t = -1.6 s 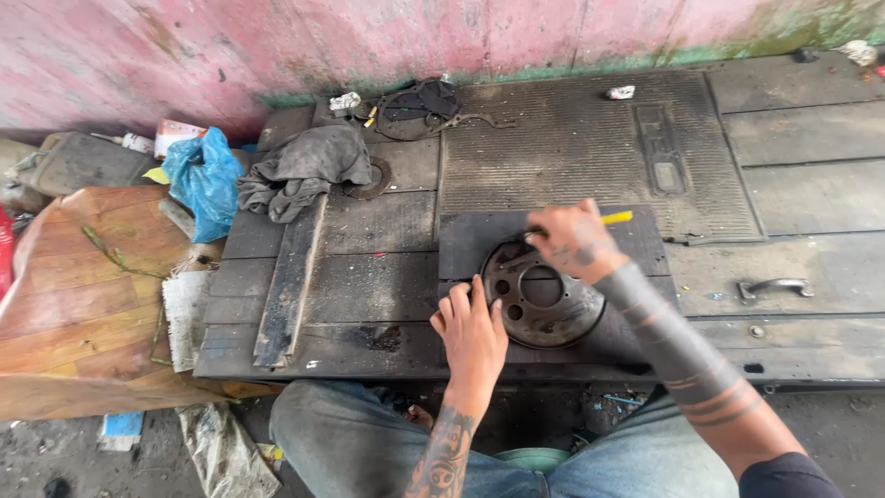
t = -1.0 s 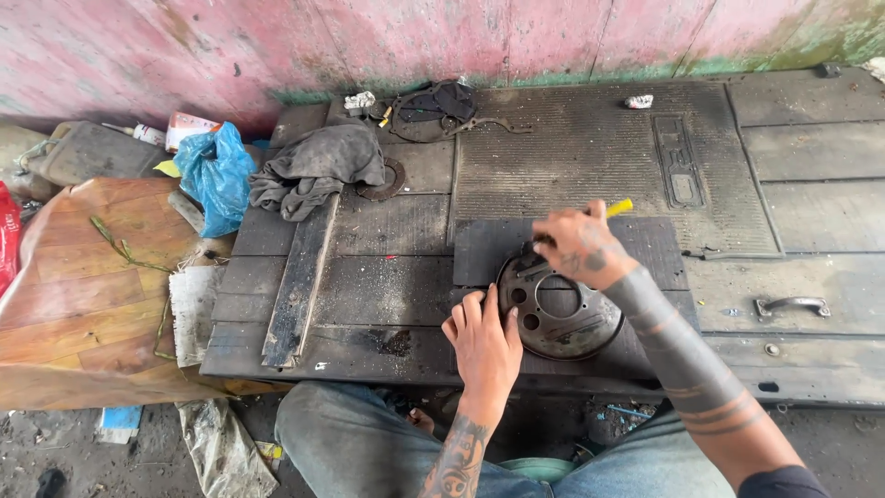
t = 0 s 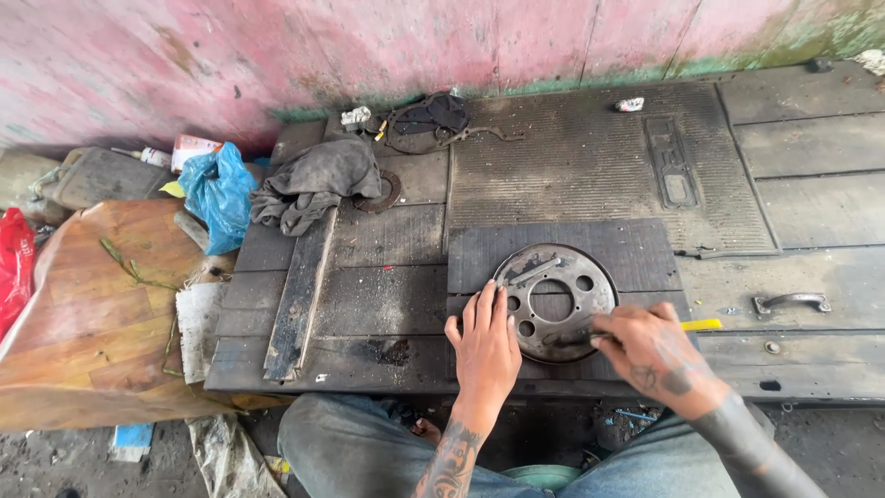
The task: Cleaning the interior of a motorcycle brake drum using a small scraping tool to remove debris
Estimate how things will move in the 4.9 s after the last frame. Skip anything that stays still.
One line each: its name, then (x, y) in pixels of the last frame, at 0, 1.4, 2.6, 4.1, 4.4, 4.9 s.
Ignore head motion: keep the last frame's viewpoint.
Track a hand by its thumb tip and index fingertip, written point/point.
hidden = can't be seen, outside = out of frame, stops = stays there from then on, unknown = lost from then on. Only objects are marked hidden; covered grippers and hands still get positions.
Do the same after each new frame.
small wire brush with yellow handle: (642, 332) (673, 356) (647, 363) (641, 349) (624, 359) (621, 377)
right hand: (597, 343)/(594, 328) (625, 332)/(641, 341) (629, 357)/(614, 326) (614, 337)/(608, 313) (608, 341)/(597, 315) (609, 368)/(590, 332)

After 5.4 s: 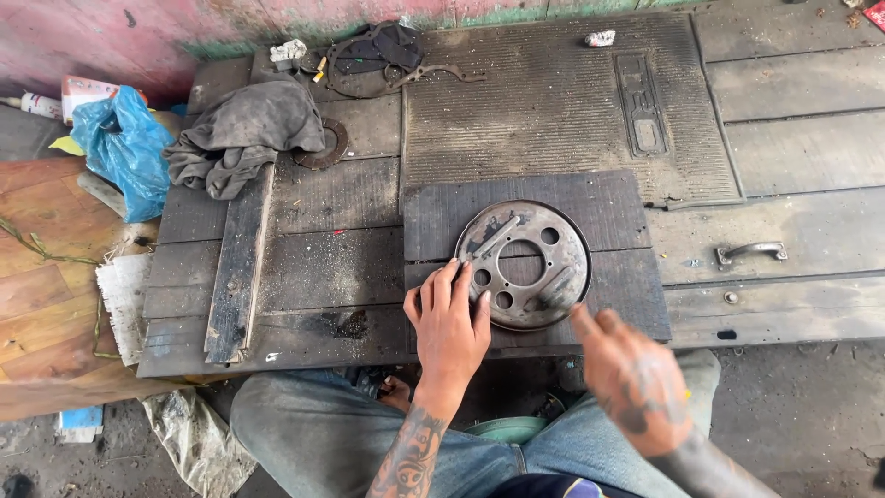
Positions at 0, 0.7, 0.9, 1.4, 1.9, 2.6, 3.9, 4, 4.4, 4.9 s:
small wire brush with yellow handle: (614, 343) (626, 312) (619, 313) (592, 328) (595, 284) (577, 195) (562, 193) (546, 208) (654, 255) (566, 210)
right hand: (593, 334)/(578, 303) (599, 309)/(586, 282) (582, 308)/(584, 275) (571, 316)/(564, 294) (572, 280)/(563, 255) (541, 199)/(536, 204) (519, 206)/(513, 208) (518, 209)/(507, 213) (623, 247)/(614, 240) (541, 217)/(538, 214)

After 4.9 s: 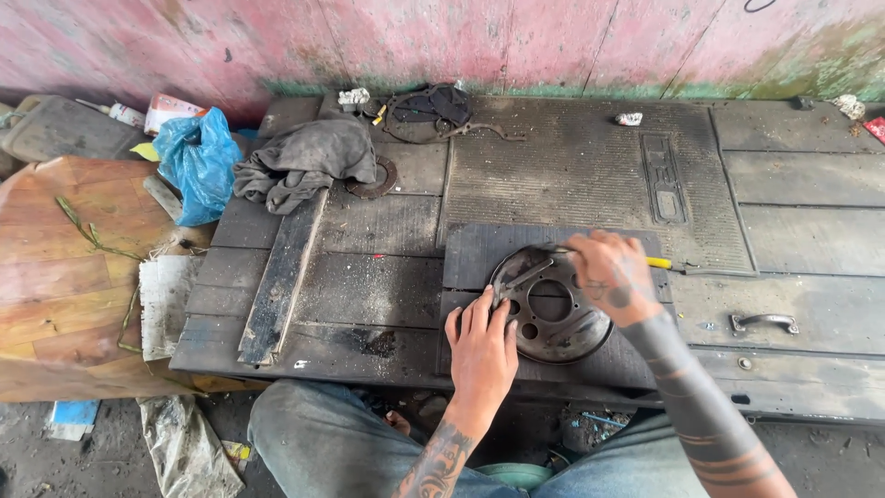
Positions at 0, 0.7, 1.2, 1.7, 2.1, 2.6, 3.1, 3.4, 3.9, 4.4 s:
small wire brush with yellow handle: (603, 256) (607, 238) (600, 250) (582, 258) (587, 260) (582, 257) (578, 242) (561, 253) (578, 250) (587, 266)
left hand: (514, 321)/(508, 304) (513, 320)/(507, 302) (514, 323)/(511, 304) (515, 330)/(514, 314) (516, 330)/(502, 305) (515, 329)/(491, 285) stops
right hand: (578, 259)/(575, 257) (576, 250)/(567, 239) (562, 263)/(557, 257) (552, 270)/(533, 261) (552, 269)/(543, 261) (546, 268)/(537, 266) (545, 262)/(539, 264) (531, 270)/(529, 272) (553, 266)/(546, 271) (554, 282)/(553, 278)

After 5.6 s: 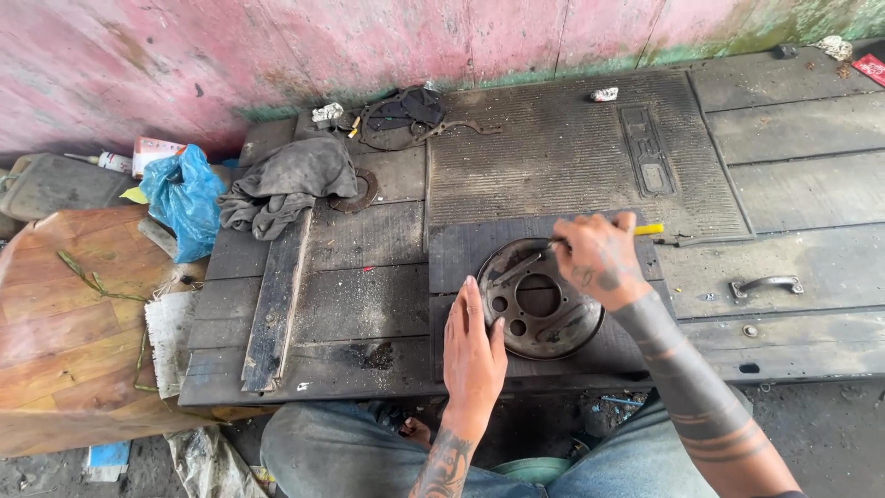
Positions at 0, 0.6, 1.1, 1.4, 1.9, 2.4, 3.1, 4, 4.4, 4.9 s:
small wire brush with yellow handle: (603, 238) (600, 274) (642, 272) (626, 248) (608, 261) (605, 264) (604, 269) (648, 275) (675, 337) (658, 325)
left hand: (502, 320)/(470, 279) (505, 317)/(498, 290) (506, 315)/(508, 294) (509, 317)/(512, 293) (523, 325)/(513, 293) (524, 324)/(513, 292) (525, 322)/(513, 293) (527, 329)/(514, 298) (525, 323)/(505, 274) (545, 338)/(520, 276)
right hand: (556, 257)/(554, 249) (570, 280)/(567, 272) (603, 276)/(606, 269) (590, 257)/(596, 246) (574, 250)/(583, 253) (571, 255)/(578, 256) (572, 258)/(572, 259) (608, 271)/(619, 267) (649, 332)/(651, 323) (627, 310)/(626, 307)

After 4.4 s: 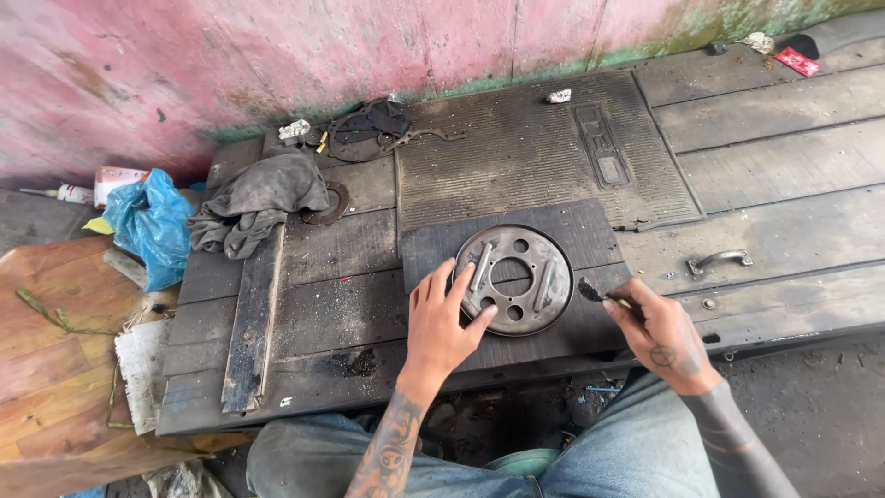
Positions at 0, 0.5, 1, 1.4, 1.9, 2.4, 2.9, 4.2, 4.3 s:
small wire brush with yellow handle: (633, 311) (618, 302) (618, 307) (617, 313) (610, 322) (607, 317) (610, 314) (613, 302) (614, 303)
left hand: (496, 312)/(473, 268) (515, 324)/(488, 269) stops
right hand: (610, 309)/(612, 301) (589, 291)/(588, 289) (586, 307)/(589, 304) (583, 304)/(587, 309) (581, 313)/(583, 315) (575, 304)/(579, 309) (580, 304)/(582, 306) (579, 300)/(571, 290) (582, 299)/(573, 290)

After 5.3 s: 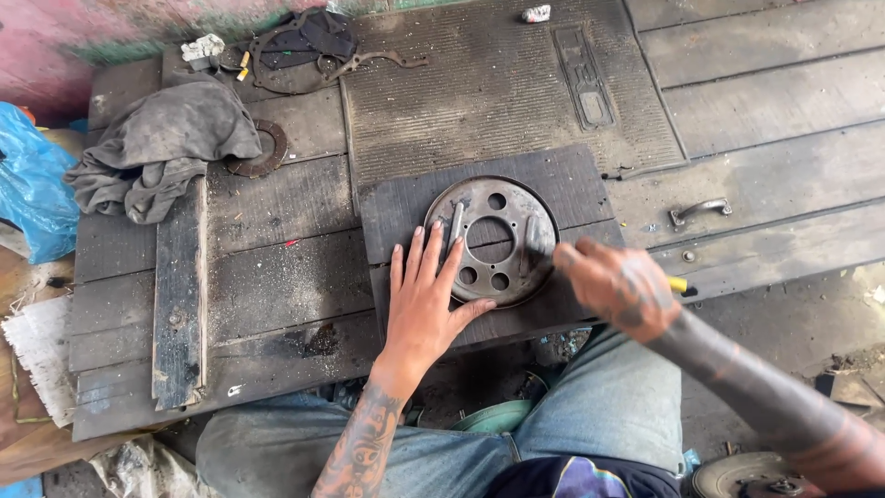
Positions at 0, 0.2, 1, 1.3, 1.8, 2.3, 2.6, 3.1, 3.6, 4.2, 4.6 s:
small wire brush with yellow handle: (606, 268) (605, 287) (606, 253) (608, 259) (606, 263) (596, 279) (589, 274) (582, 272) (582, 275) (615, 206) (602, 229)
right hand: (570, 268)/(554, 256) (570, 278)/(553, 266) (571, 253)/(557, 241) (570, 259)/(556, 246) (565, 264)/(559, 253) (558, 271)/(546, 265) (557, 272)/(535, 258) (548, 268)/(529, 255) (554, 267)/(522, 248) (577, 200)/(583, 195) (571, 219)/(570, 214)

